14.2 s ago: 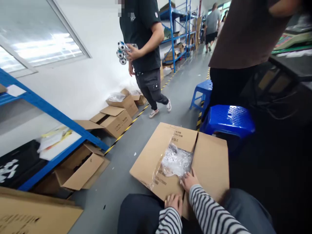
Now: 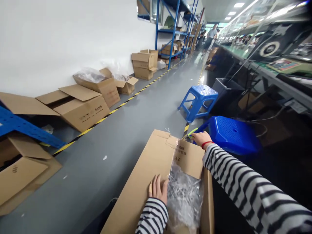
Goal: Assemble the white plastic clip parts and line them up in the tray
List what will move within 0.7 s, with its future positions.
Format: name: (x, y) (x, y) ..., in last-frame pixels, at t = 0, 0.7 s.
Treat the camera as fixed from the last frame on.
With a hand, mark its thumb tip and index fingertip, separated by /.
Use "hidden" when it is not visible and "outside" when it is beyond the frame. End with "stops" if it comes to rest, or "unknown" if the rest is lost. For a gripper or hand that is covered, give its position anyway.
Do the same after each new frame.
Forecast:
brown cardboard box with bagged parts: (171, 185) (164, 179)
green-handled cutter: (191, 133) (183, 134)
left hand: (160, 190)/(167, 182) (156, 196)/(165, 187)
right hand: (191, 141)/(194, 139) (183, 141)/(185, 138)

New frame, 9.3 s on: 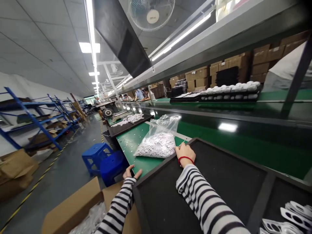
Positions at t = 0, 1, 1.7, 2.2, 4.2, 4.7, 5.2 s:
black divided tray with white clip parts: (239, 198) (219, 219) (214, 199) (189, 161) (177, 147) stops
clear bag of white plastic parts: (158, 140) (153, 131) (153, 131) (153, 131) (141, 135) (139, 136) (136, 137)
left hand: (139, 167)/(134, 164) (146, 139)/(143, 134) (156, 157)/(159, 154) (150, 157)/(152, 154) (125, 145)/(130, 140) (129, 142)/(129, 136) (159, 130)/(160, 128)

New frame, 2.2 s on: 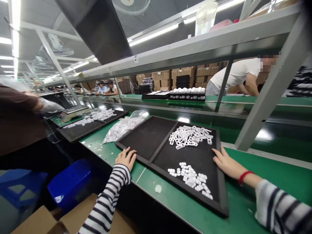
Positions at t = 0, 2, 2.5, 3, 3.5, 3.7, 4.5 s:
black divided tray with white clip parts: (168, 151) (156, 141) (156, 141) (156, 141) (163, 139) (161, 140) (160, 148)
clear bag of white plastic parts: (124, 127) (117, 135) (117, 136) (110, 137) (110, 135) stops
left hand: (134, 155)/(135, 152) (96, 149)/(102, 142) (102, 144)/(101, 138) (137, 128)/(138, 126) (142, 131)/(144, 128) (141, 131)/(143, 129) (140, 130)/(141, 129)
right hand: (213, 156)/(212, 149) (142, 124)/(142, 122) unknown

